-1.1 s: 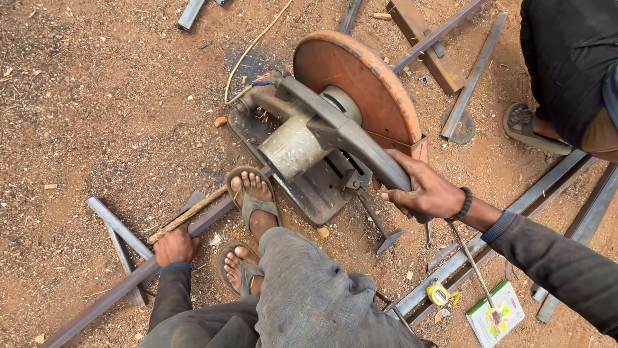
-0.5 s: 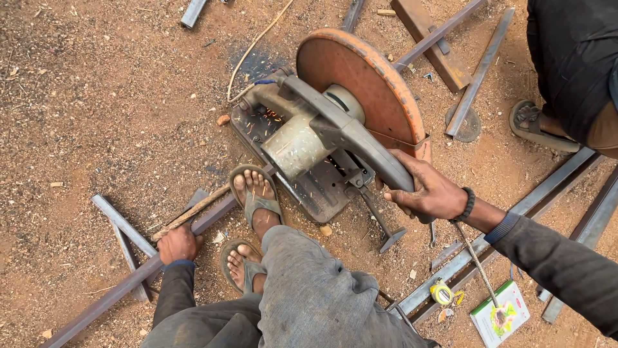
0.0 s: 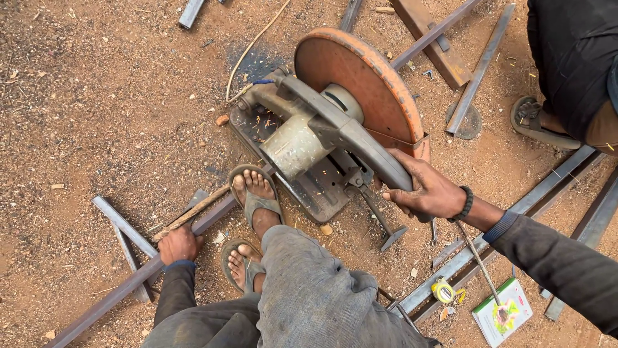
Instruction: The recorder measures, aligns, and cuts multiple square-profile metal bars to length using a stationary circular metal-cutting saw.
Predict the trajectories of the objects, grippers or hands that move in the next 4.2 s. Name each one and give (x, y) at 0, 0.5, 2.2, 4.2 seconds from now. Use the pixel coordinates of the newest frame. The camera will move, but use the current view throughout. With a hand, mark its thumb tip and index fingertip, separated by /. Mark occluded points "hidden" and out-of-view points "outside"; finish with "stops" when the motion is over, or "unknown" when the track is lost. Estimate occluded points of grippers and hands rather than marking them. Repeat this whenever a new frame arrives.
chop saw with orange blade guard: (336, 130) (335, 130) (334, 63) (334, 63)
long square metal bar: (201, 225) (201, 225) (198, 217) (150, 265)
left hand: (201, 238)/(189, 234) (202, 240)/(189, 233) (206, 227)/(192, 221) (151, 287)/(110, 279)
right hand: (390, 196)/(376, 164) (388, 199)/(375, 161) (510, 52)/(507, 57) (296, 175)/(294, 170)

